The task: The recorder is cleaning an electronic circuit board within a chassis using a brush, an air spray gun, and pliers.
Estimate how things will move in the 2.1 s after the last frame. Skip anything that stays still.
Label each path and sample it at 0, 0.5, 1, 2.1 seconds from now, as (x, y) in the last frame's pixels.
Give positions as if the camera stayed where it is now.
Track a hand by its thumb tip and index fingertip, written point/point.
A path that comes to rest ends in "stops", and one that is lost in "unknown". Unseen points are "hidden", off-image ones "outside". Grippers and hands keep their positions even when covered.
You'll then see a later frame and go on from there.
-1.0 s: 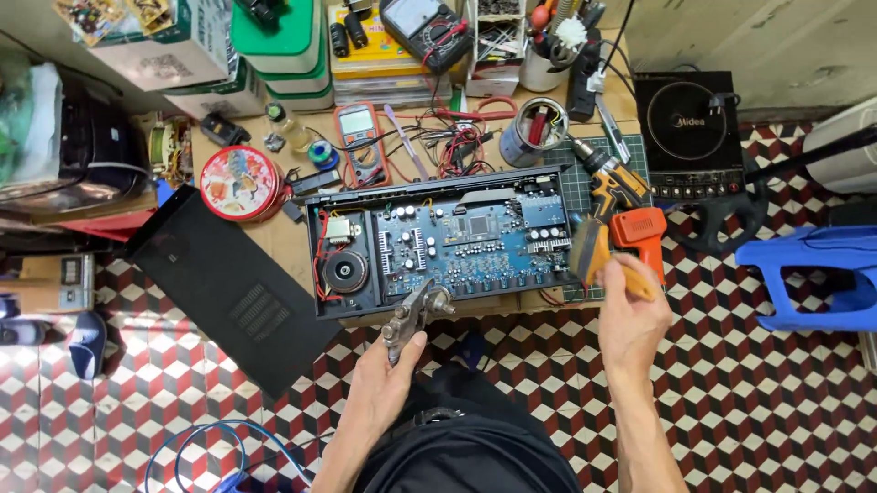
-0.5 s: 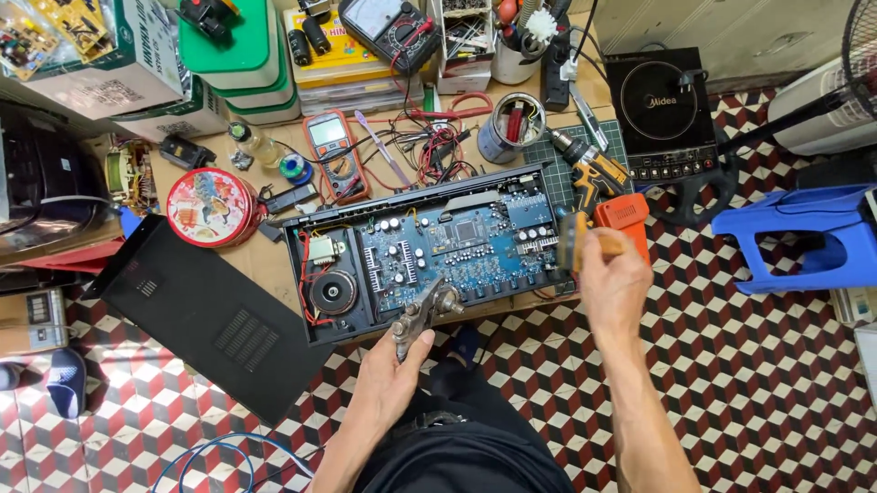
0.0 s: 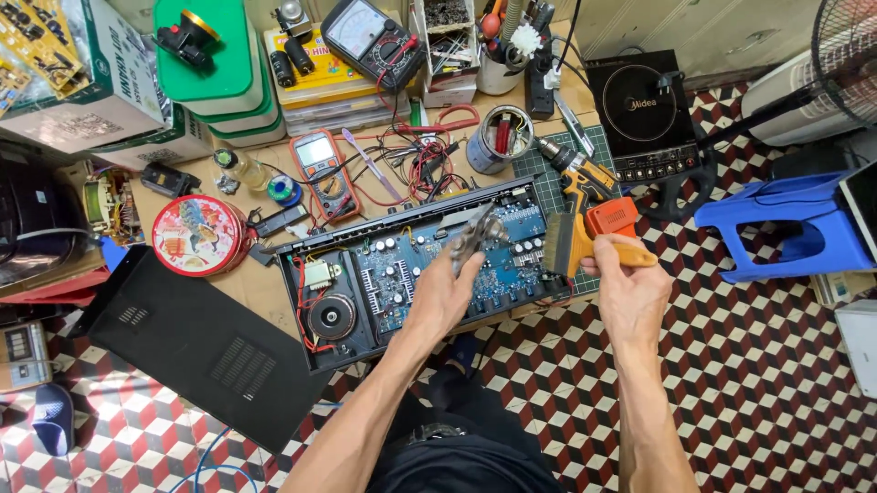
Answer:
orange-handled paintbrush: (586, 248) (576, 236) (589, 252) (565, 304)
metal air spray gun: (471, 237) (472, 231) (462, 245) (429, 287)
left hand: (477, 257)/(468, 247) (477, 247)/(462, 249) (468, 269)/(457, 271) (435, 307)/(431, 314)
right hand: (601, 240)/(596, 237) (572, 230)/(568, 232) (602, 245)/(598, 243) (567, 297)/(568, 301)

